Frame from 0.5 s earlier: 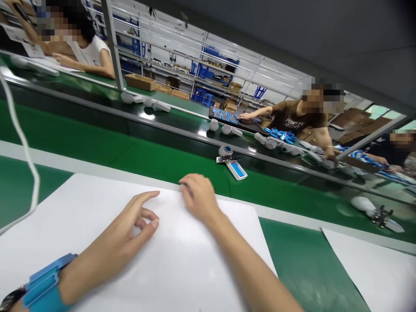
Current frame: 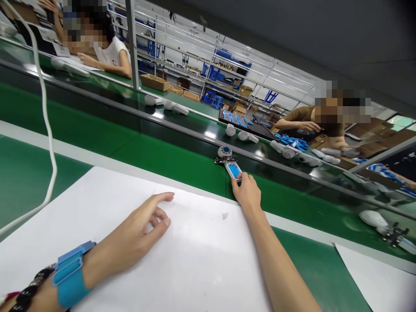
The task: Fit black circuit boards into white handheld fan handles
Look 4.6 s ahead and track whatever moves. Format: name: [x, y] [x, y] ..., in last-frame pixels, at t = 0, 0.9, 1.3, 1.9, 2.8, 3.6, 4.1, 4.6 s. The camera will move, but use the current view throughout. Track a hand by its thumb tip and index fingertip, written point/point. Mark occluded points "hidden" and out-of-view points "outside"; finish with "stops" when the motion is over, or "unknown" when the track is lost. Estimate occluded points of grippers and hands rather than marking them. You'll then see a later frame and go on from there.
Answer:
white handheld fan with blue center: [230, 164] [112, 183] [158, 179] [159, 183] [161, 195] [162, 196] [147, 205] [140, 216]
black circuit board: [220, 161] [122, 195] [174, 207] [162, 206] [165, 215] [163, 216] [148, 227] [135, 243]
left hand: [171, 215]/[171, 199] [162, 192]/[164, 197] [168, 203]/[166, 184] [159, 192]/[165, 212] [165, 191]/[170, 216] [166, 191]/[172, 205] [151, 228]/[163, 203] [149, 248]/[166, 202]
right hand: [235, 180]/[236, 180] [165, 204]/[163, 197] [186, 187]/[174, 198] [185, 189]/[185, 198] [185, 190]/[185, 196] [183, 192]/[184, 199] [165, 227]/[166, 219] [163, 243]/[151, 231]

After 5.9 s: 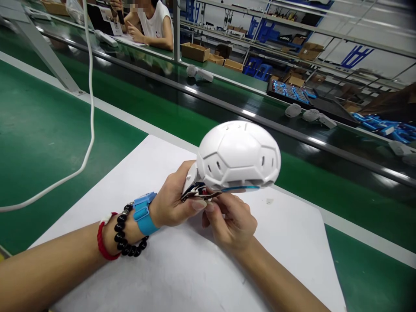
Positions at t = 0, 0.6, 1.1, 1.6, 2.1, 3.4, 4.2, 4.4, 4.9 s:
white handheld fan with blue center: [220, 171] [212, 158] [213, 159] [218, 160] [225, 167] [230, 173] [224, 170] stops
black circuit board: [203, 195] [204, 190] [200, 191] [209, 188] [205, 183] [217, 191] [215, 186] stops
left hand: [205, 199]/[210, 171] [209, 196]/[208, 168] [214, 199]/[206, 168] [216, 200]/[211, 166] [209, 192]/[212, 159] [231, 207]/[226, 183] [229, 206]/[223, 184] [228, 201]/[221, 183] [229, 202]/[220, 184]
right hand: [207, 204]/[200, 194] [207, 211]/[212, 179] [209, 208]/[209, 179] [218, 192]/[229, 180] [211, 186]/[213, 184] [221, 159]/[219, 165] [219, 161]/[212, 166] [230, 157]/[214, 164] [219, 164]/[218, 169]

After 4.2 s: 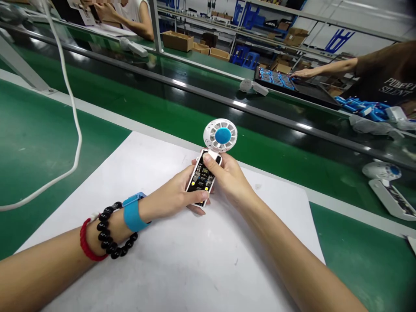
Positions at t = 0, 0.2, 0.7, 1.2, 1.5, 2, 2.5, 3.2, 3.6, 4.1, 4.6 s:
white handheld fan with blue center: [210, 160] [210, 157] [211, 159] [204, 158] [196, 160] [187, 159] [182, 154] [182, 152] stops
black circuit board: [202, 177] [202, 175] [202, 175] [198, 177] [188, 182] [182, 188] [181, 177] [182, 174] stops
left hand: [217, 195]/[211, 175] [215, 190]/[210, 174] [216, 191]/[209, 175] [215, 183]/[205, 169] [206, 161]/[201, 165] [195, 156]/[194, 152] [185, 144]/[187, 149] [173, 139]/[190, 147] [170, 137]/[192, 147] [167, 135]/[190, 145] [172, 138]/[186, 146]
right hand: [203, 152]/[199, 158] [214, 146]/[201, 156] [203, 154]/[205, 160] [209, 148]/[201, 161] [203, 155]/[199, 171] [193, 174]/[193, 150] [191, 168]/[193, 151] [173, 185]/[188, 150] [170, 192]/[188, 149] [192, 169]/[187, 152] [175, 190]/[187, 151]

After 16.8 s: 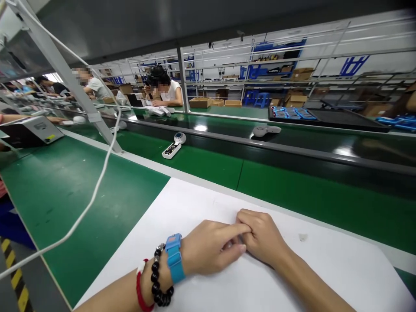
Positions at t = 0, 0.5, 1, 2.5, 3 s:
white handheld fan with black circuit board: hidden hidden hidden [349, 184] [263, 165]
right hand: [247, 230]/[245, 236] [246, 230]/[245, 234] [246, 230]/[244, 234] [338, 203]/[340, 181] [278, 182]/[265, 166]

